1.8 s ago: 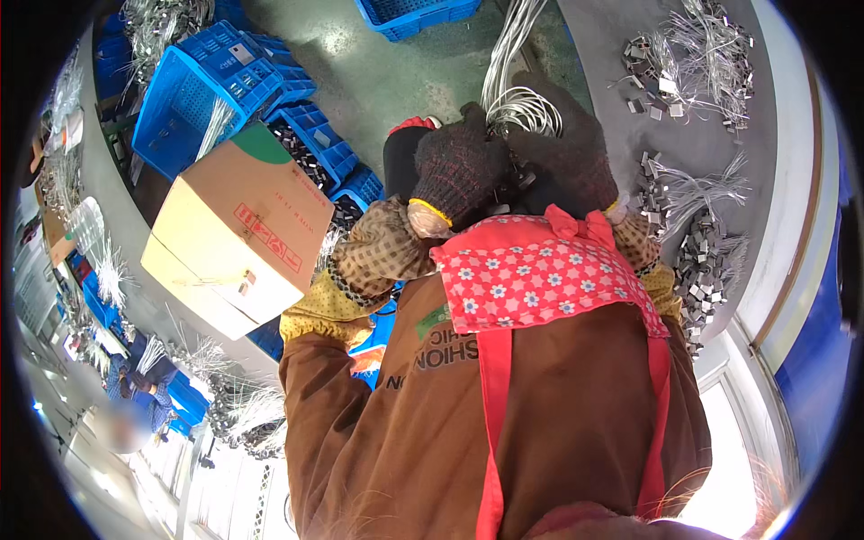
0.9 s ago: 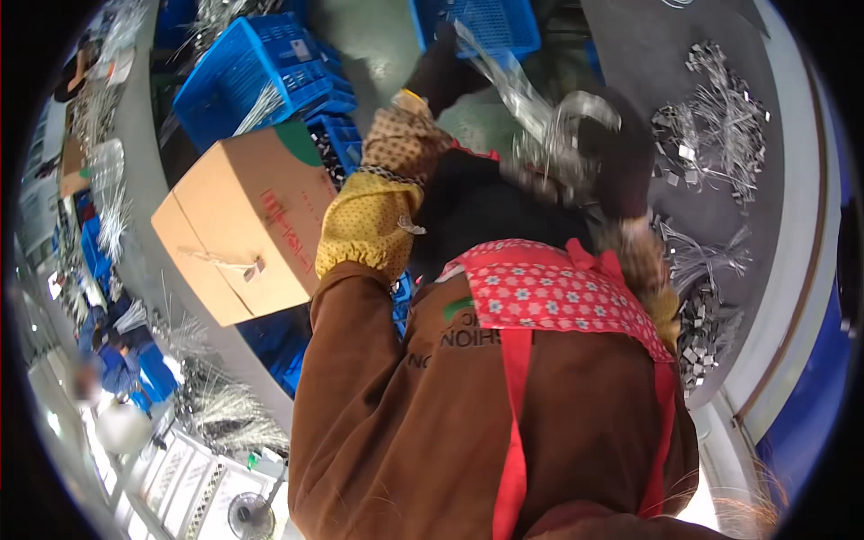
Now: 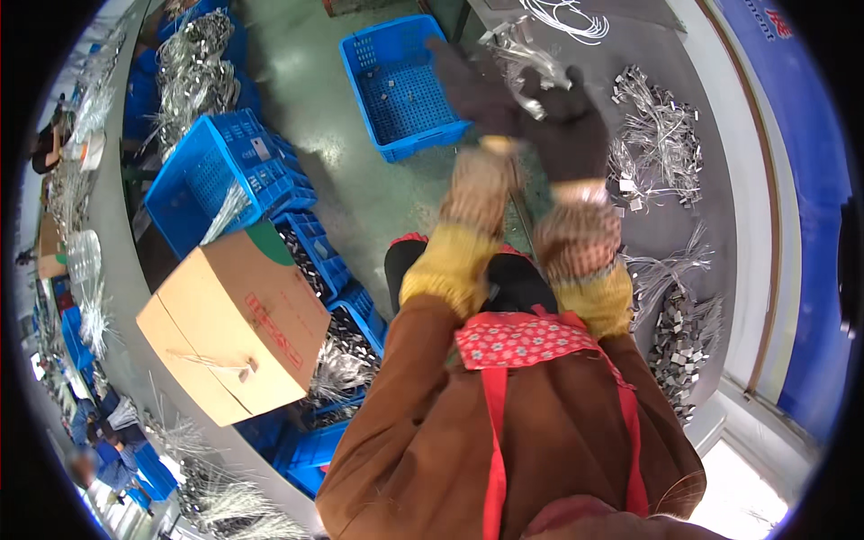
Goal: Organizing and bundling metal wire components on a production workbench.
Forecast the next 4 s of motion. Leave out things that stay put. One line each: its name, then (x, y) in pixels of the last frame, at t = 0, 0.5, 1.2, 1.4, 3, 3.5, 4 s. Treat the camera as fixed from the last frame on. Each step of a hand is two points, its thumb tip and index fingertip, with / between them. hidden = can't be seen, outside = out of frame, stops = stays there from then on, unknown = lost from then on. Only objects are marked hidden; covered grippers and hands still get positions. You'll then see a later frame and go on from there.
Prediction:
bundle of silver wires with metal tabs: (527, 65) (550, 95) (519, 116) (522, 117) (620, 79) (663, 183) (673, 320)
left hand: (483, 54)/(460, 50) (527, 75)/(515, 54) (514, 100)/(526, 79) (528, 105)/(542, 92) (612, 75)/(606, 74) (618, 145)/(616, 142) (674, 310)/(678, 312)
right hand: (529, 112)/(550, 74) (552, 131)/(535, 112) (575, 90)/(577, 59) (547, 102)/(539, 68) (614, 104)/(625, 98) (680, 210)/(660, 199) (647, 403)/(632, 388)

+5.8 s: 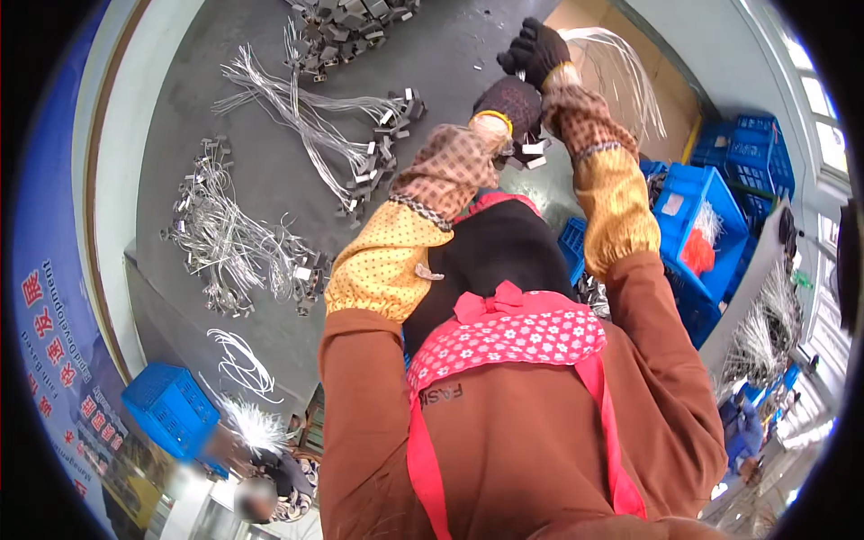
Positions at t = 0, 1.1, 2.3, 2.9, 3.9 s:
bundle of silver wires with metal tabs: (547, 81) (317, 203) hidden hidden hidden
left hand: (519, 132)/(521, 123) (374, 218)/(359, 204) (257, 318)/(257, 324) (225, 277)/(218, 264) (241, 295)/(242, 286)
right hand: (507, 63)/(520, 68) (219, 117)/(248, 112) (280, 229)/(274, 224) (236, 292)/(246, 291) (247, 289)/(251, 287)

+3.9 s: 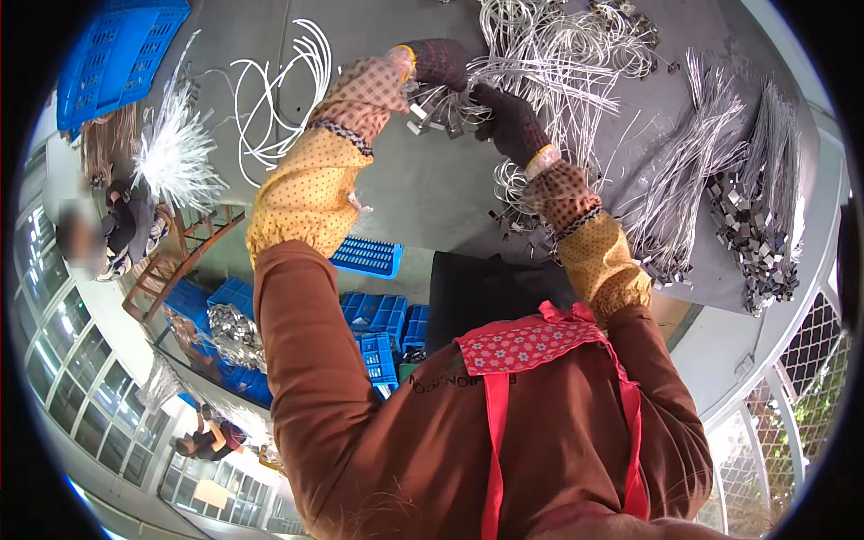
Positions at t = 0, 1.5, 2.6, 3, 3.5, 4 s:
bundle of silver wires with metal tabs: (493, 81) (493, 343) (396, 388) (362, 428) (384, 389) (415, 417)
left hand: (455, 88)/(457, 79) (461, 320)/(458, 317) (382, 366)/(368, 370) (344, 399)/(333, 399) (406, 412)/(385, 417) (417, 399)/(406, 392)
right hand: (479, 106)/(471, 103) (518, 357)/(515, 350) (405, 418)/(398, 407) (380, 426)/(389, 429) (427, 394)/(431, 389) (414, 442)/(398, 433)

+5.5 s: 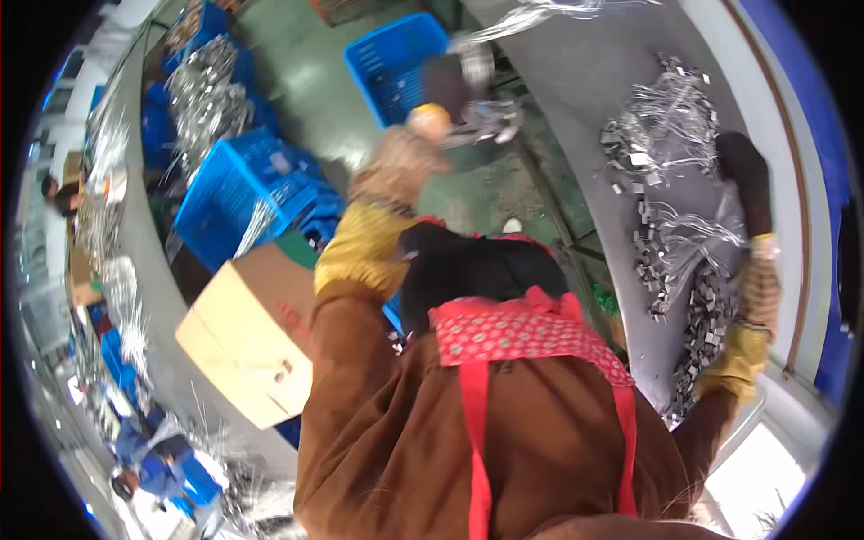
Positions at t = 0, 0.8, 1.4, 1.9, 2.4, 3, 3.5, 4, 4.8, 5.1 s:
bundle of silver wires with metal tabs: (479, 74) (559, 13) (577, 251) (569, 276) (610, 314) (619, 300) (690, 227) (662, 212) (644, 222) hidden
thick bundle of silver wires with metal tabs: (682, 240) (682, 240) (682, 240) (682, 240) (682, 240) (682, 240) (682, 240) (717, 251) (670, 252) (672, 239)
left hand: (462, 79)/(466, 86) (521, 83)/(512, 73) (541, 265)/(543, 258) (552, 291)/(544, 293) (581, 313)/(589, 316) (579, 313)/(587, 305) (689, 249)/(678, 254) (650, 221)/(647, 221) (630, 240)/(635, 252) (657, 246)/(654, 251)
right hand: (716, 144)/(715, 143) (527, 76)/(519, 68) (578, 266)/(580, 266) (585, 282)/(604, 273) (663, 286)/(658, 293) (706, 288)/(705, 278) (760, 224)/(741, 223) (674, 246)/(671, 264) (643, 258)/(639, 255) (637, 248)/(639, 243)

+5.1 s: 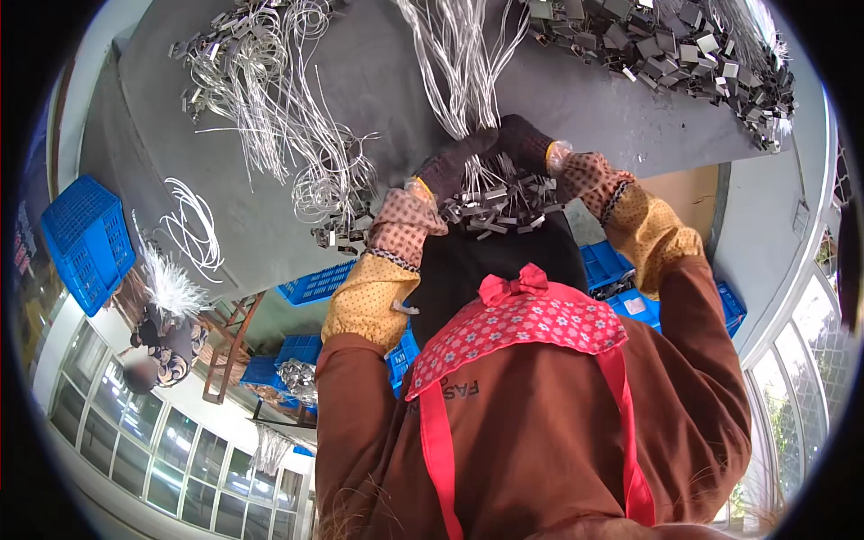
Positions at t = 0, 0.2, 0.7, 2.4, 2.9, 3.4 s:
thick bundle of silver wires with metal tabs: (475, 128) (459, 137) (469, 153) (678, 245) (623, 275) (549, 273)
left hand: (483, 157)/(494, 143) (462, 130)/(476, 123) (487, 190)/(498, 178) (570, 250)/(574, 240) (587, 305)/(580, 281) (570, 311)/(575, 295)
right hand: (486, 157)/(480, 146) (469, 166)/(456, 160) (477, 220)/(488, 204) (569, 231)/(587, 227) (554, 204)/(569, 190) (538, 260)/(530, 257)

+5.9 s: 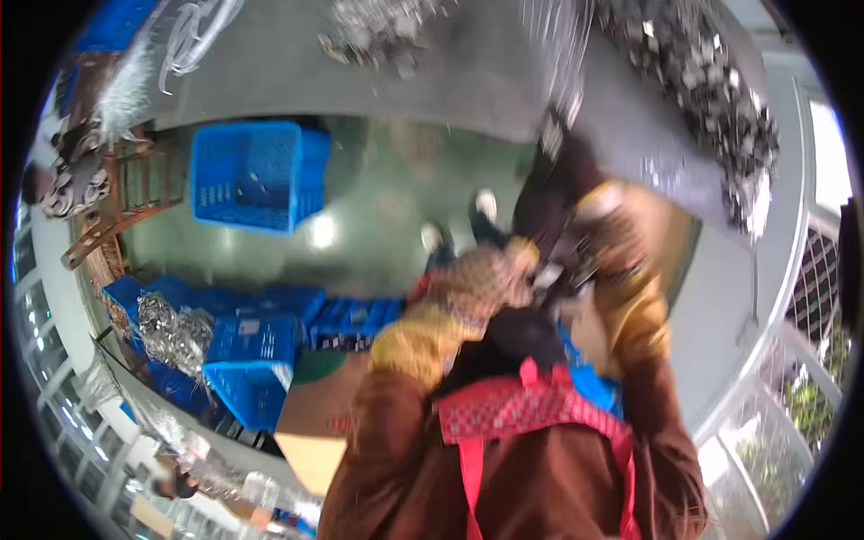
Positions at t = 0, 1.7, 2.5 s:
thick bundle of silver wires with metal tabs: (560, 135) (544, 168) (576, 144)
left hand: (570, 199)/(565, 176) (531, 220)/(525, 208) (619, 177)/(604, 133)
right hand: (550, 143)/(556, 117) (518, 179)/(519, 161) (607, 131)/(619, 110)

